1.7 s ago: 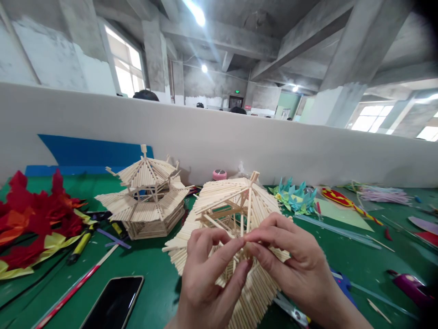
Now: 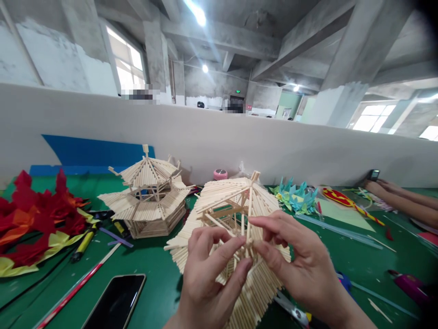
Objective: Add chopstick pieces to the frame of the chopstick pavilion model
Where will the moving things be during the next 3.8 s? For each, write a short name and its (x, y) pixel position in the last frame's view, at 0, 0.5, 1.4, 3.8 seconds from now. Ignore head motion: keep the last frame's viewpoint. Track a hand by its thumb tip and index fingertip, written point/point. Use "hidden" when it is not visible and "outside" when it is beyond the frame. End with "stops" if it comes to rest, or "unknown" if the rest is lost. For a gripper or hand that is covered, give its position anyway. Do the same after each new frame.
short chopstick piece: (246, 244) (245, 241) (247, 256) hidden
left hand: (239, 257)/(246, 242) (239, 257)/(248, 243) (210, 285)/(215, 290) outside
right hand: (258, 245)/(249, 226) (253, 248)/(245, 241) (328, 263)/(324, 253) outside

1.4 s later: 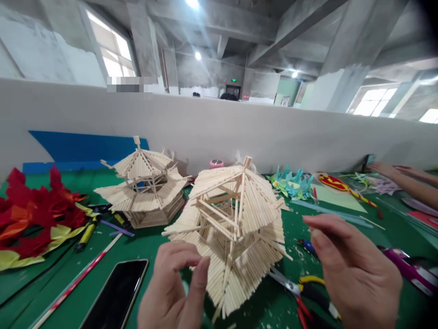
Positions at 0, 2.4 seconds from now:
left hand: (203, 261)/(205, 264) outside
right hand: (312, 235)/(308, 226) (283, 323)/outside

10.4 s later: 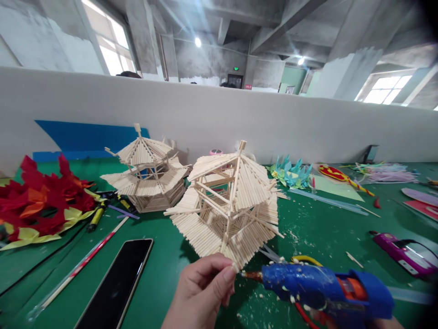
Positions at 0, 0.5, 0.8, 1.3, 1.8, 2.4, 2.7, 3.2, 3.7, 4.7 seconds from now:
short chopstick piece: (235, 268) (215, 242) (203, 226) (207, 193) (221, 191) (231, 197) stops

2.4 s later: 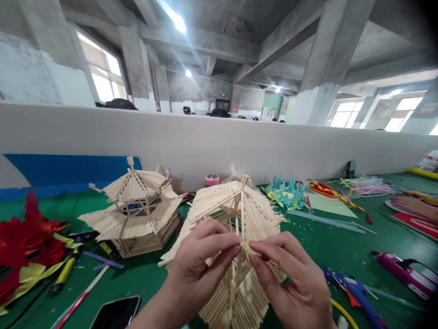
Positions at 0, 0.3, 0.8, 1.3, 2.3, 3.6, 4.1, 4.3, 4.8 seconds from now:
right hand: (257, 261)/(249, 244) (257, 261)/(249, 245) (253, 257)/(247, 244) (253, 254)/(247, 244) stops

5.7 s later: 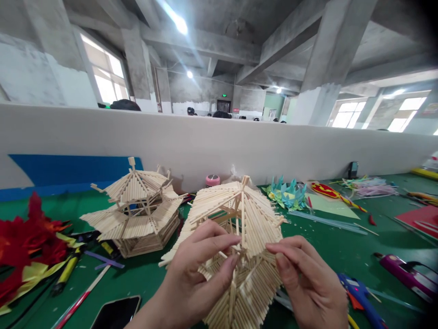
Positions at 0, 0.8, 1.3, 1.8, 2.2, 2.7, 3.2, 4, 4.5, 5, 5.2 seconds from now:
left hand: (231, 258)/(249, 243) (245, 257)/(252, 244) (242, 256)/(254, 250) (242, 254)/(254, 250) (243, 253)/(255, 252) (244, 257)/(248, 245) (235, 262)/(243, 249) (243, 266)/(244, 246) (242, 269)/(240, 252) (238, 264)/(242, 252) (238, 264)/(242, 249)
right hand: (279, 261)/(268, 251) (258, 259)/(252, 246) (251, 250)/(247, 251) (249, 247)/(245, 250) (248, 247)/(244, 251) (281, 247)/(268, 239) (297, 277)/(283, 271) (265, 251)/(259, 243) (256, 262)/(250, 253) (247, 256)/(243, 255) (248, 256)/(245, 256)

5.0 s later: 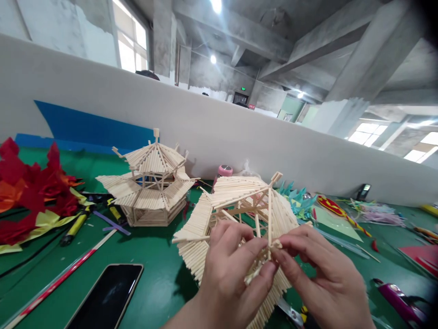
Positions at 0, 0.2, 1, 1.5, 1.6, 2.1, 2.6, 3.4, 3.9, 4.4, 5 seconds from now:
chopstick pavilion model: (243, 233) (243, 233) (243, 233) (243, 233) (243, 233) (243, 233) (243, 233) (243, 233) (243, 233) (243, 233) (244, 243)
short chopstick piece: (275, 244) (276, 242) (275, 240) (276, 240) (276, 240) (276, 240) (276, 240) (269, 251) (269, 251) hidden hidden
left hand: (265, 258)/(272, 247) (265, 258)/(272, 244) (265, 258)/(273, 246) (266, 257)/(275, 246) (267, 256)/(276, 245) (267, 256)/(276, 247) (266, 257)/(277, 248) (253, 265)/(258, 248) (230, 283)/(233, 292) (165, 241)/(169, 235) (174, 229)/(188, 229)
right hand: (278, 252)/(275, 251) (278, 253)/(275, 251) (278, 252)/(275, 253) (277, 251)/(275, 250) (276, 250)/(274, 249) (277, 252)/(275, 251) (278, 251)/(277, 252) (319, 283)/(318, 273) (316, 321)/outside (307, 307)/(294, 284) (311, 270)/(296, 259)

